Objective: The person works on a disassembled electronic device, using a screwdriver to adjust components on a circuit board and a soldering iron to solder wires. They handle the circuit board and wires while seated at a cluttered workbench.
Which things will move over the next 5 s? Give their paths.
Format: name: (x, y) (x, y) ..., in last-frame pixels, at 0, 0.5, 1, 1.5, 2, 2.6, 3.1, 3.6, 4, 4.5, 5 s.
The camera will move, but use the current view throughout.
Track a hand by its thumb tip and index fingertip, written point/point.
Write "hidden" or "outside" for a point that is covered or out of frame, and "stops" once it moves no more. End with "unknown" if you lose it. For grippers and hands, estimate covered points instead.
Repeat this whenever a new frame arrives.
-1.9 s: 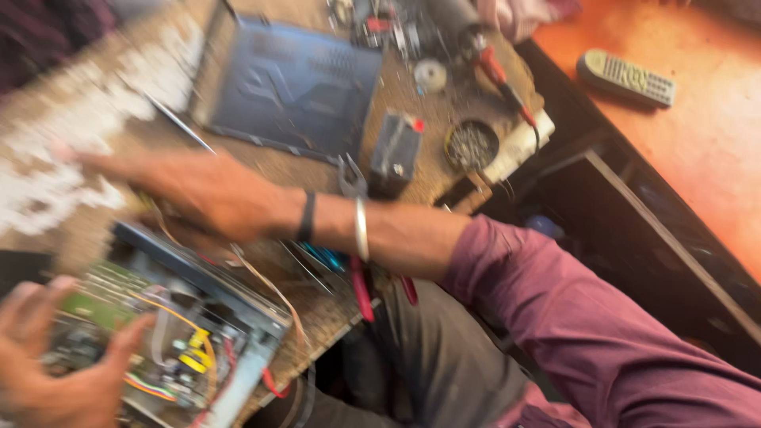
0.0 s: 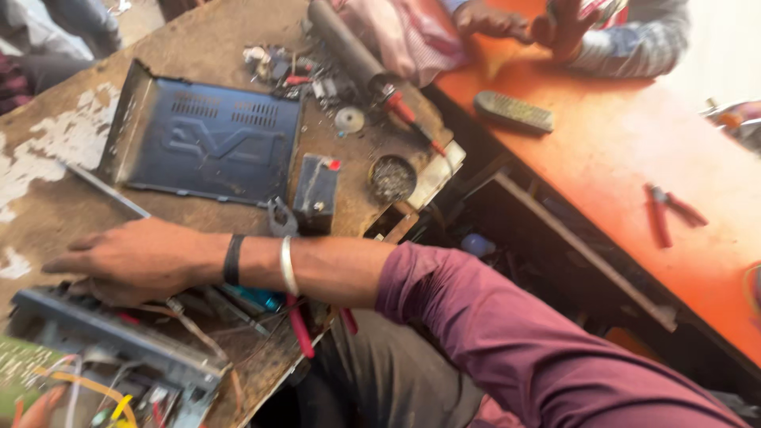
green circuit board: hidden hidden outside outside outside outside (2, 370) (5, 368) (5, 374) (11, 362) (1, 370)
yellow probe plug with wire: hidden hidden hidden hidden hidden (55, 230) (63, 226) (64, 228) (63, 228) (60, 274) (49, 315)
right hand: (86, 289)/(28, 264) (50, 299)/outside (41, 256)/(2, 197) (46, 257)/(4, 199) (46, 254)/(5, 193) (38, 249)/(6, 185) (49, 245)/(14, 182) (43, 248)/(17, 167) (43, 248)/(9, 170) (72, 284)/(63, 271) (69, 318)/(46, 311)

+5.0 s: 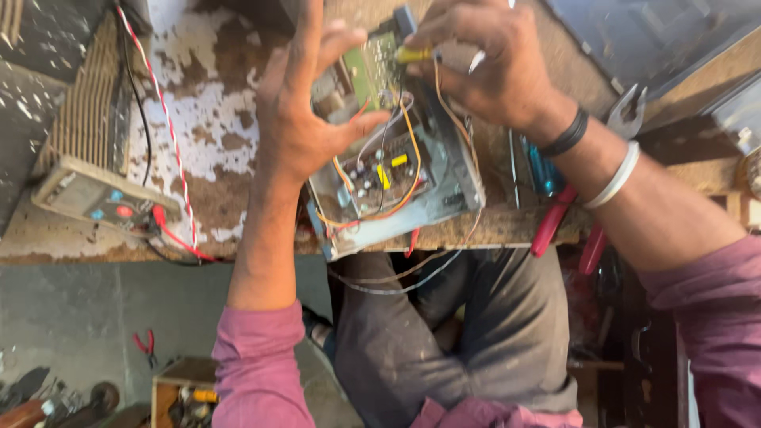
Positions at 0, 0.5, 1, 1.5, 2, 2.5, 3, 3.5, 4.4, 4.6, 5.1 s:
yellow probe plug with wire: (415, 55) (412, 56) (421, 44) (423, 46) (424, 40) (421, 52) (420, 50) (424, 50) (429, 51) (428, 52) (424, 55)
left hand: (389, 116)/(313, 0) (392, 120)/(319, 9) (393, 118)/(361, 32) (390, 121)/(358, 38) (390, 119)/(372, 45) (384, 118)/(376, 70) (385, 125)/(374, 73) (393, 118)/(384, 70) (391, 127)/(373, 54) (393, 128)/(373, 57) (391, 127)/(374, 66)
right hand: (418, 69)/(420, 50) (417, 70)/(420, 48) (421, 57)/(424, 41) (422, 62)/(426, 42) (416, 53)/(406, 35) (416, 67)/(400, 39) (415, 67)/(401, 41) (420, 66)/(403, 36) (429, 63)/(429, 45) (428, 64)/(426, 46) (427, 70)/(422, 51)

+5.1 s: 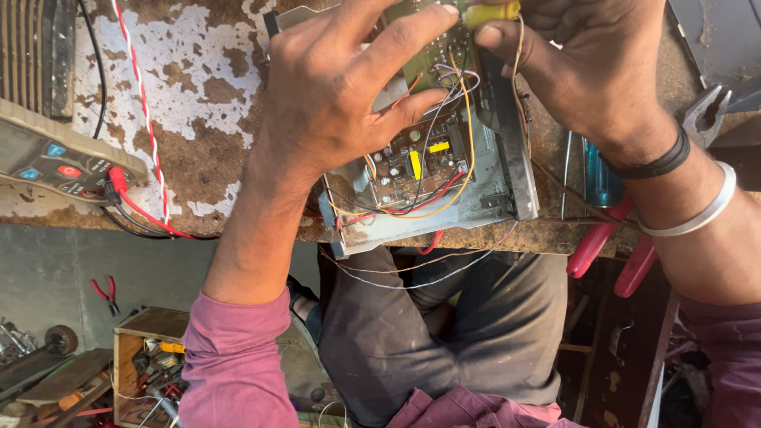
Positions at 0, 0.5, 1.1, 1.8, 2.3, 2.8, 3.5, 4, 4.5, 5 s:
green circuit board: (433, 43) (430, 41) (431, 38) (432, 28) (431, 28) (426, 33) (449, 45) (472, 33) (474, 39) (485, 43)
yellow probe plug with wire: (492, 13) (492, 10) (499, 17) (505, 18) (508, 14) (491, 26) (525, 20) stops
left hand: (431, 104)/(435, 20) (434, 100)/(427, 35) (431, 103)/(430, 32) (434, 104)/(438, 43) (433, 106)/(440, 39) (435, 101)/(433, 48) (445, 114)/outside (389, 189)/(376, 16) (488, 287)/(432, 94) (535, 204)/(465, 2)
right hand: (492, 34)/(491, 7) (499, 32)/(499, 16) (494, 32)/(498, 2) (501, 32)/(502, 13) (503, 33)/(505, 13) (504, 50)/(503, 32) (507, 108)/outside (482, 98)/outside (487, 102)/outside (477, 103)/outside

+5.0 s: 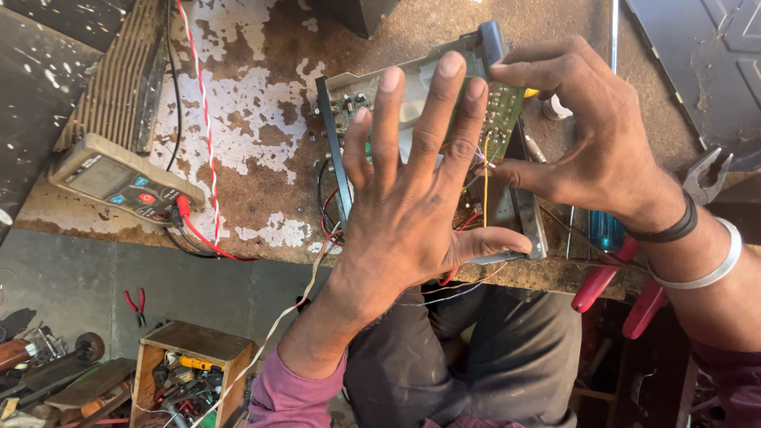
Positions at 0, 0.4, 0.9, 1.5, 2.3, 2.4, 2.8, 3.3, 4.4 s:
green circuit board: (495, 117) (495, 118) (497, 118) (498, 116) (485, 112) (481, 115) (467, 126) (470, 129) (491, 90)
left hand: (535, 253)/(477, 87) (537, 251)/(473, 92) (544, 253)/(479, 92) (551, 253)/(492, 96) (524, 275)/(513, 112) (517, 276)/(513, 118) (493, 267)/(499, 116) (456, 191)/(451, 81) (499, 185)/(521, 94)
right hand: (488, 162)/(504, 69) (492, 161)/(501, 70) (496, 160)/(504, 73) (494, 158)/(502, 74) (495, 166)/(502, 73) (494, 167)/(499, 73) (493, 174)/(491, 81) (487, 183)/(486, 81) (560, 84)/(547, 89)

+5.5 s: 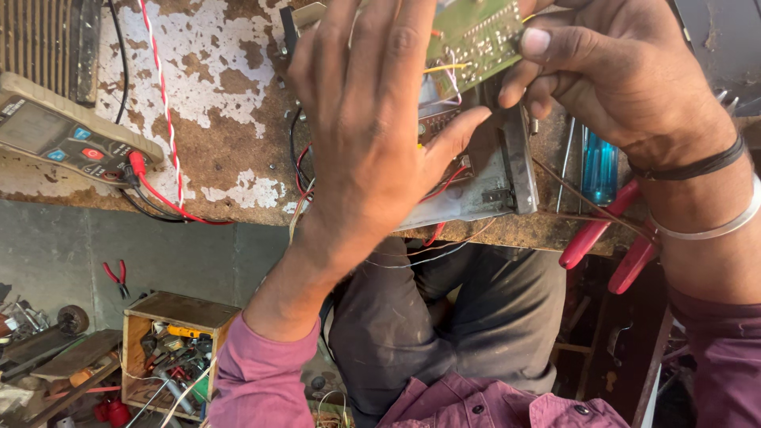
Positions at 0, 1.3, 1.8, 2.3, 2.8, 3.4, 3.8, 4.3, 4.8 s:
green circuit board: (476, 40) (410, 12) (472, 45) (470, 75) (470, 78) (468, 100) (468, 175) (463, 179) (460, 162)
left hand: (472, 127)/outside (416, 38)/outside (425, 126)/(481, 53) (527, 209)/(483, 119) (527, 217)/(483, 146) (476, 218)/(484, 167) (450, 205)/(465, 213) (447, 214)/(455, 216) (446, 206)/(457, 200)
right hand: (538, 37)/(515, 23) (537, 11)/(521, 34) (523, 65)/(500, 24) (507, 117)/(476, 60) (513, 106)/(491, 76) (522, 129)/(495, 80) (489, 230)/(503, 199) unknown

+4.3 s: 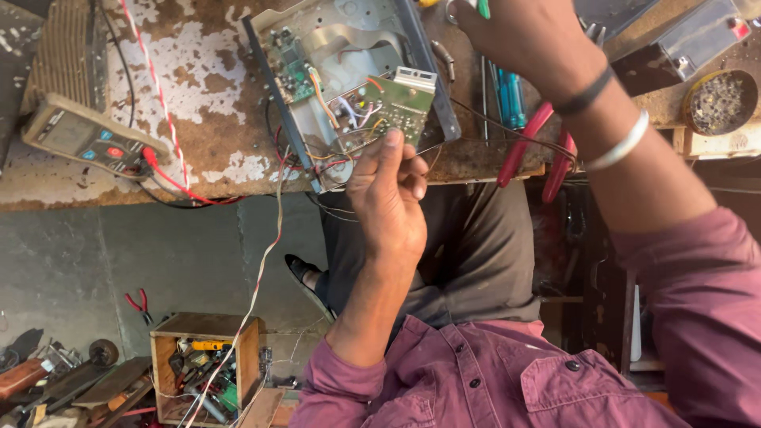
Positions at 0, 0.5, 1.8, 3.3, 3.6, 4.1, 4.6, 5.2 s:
green circuit board: (397, 109) (394, 99) (400, 97) (391, 101) (391, 96) (377, 101) (377, 96) (370, 97)
yellow probe plug with wire: (427, 2) hidden (423, 126) (435, 94) (432, 95) (400, 97) (414, 93) (401, 95)
left hand: (390, 139)/(398, 142) (390, 135)/(399, 130) (407, 138)/(409, 126) (394, 146)/(397, 128) (408, 157)/(394, 109) (395, 151)/(392, 112) (383, 123)/(391, 112) (370, 128)/(381, 115)

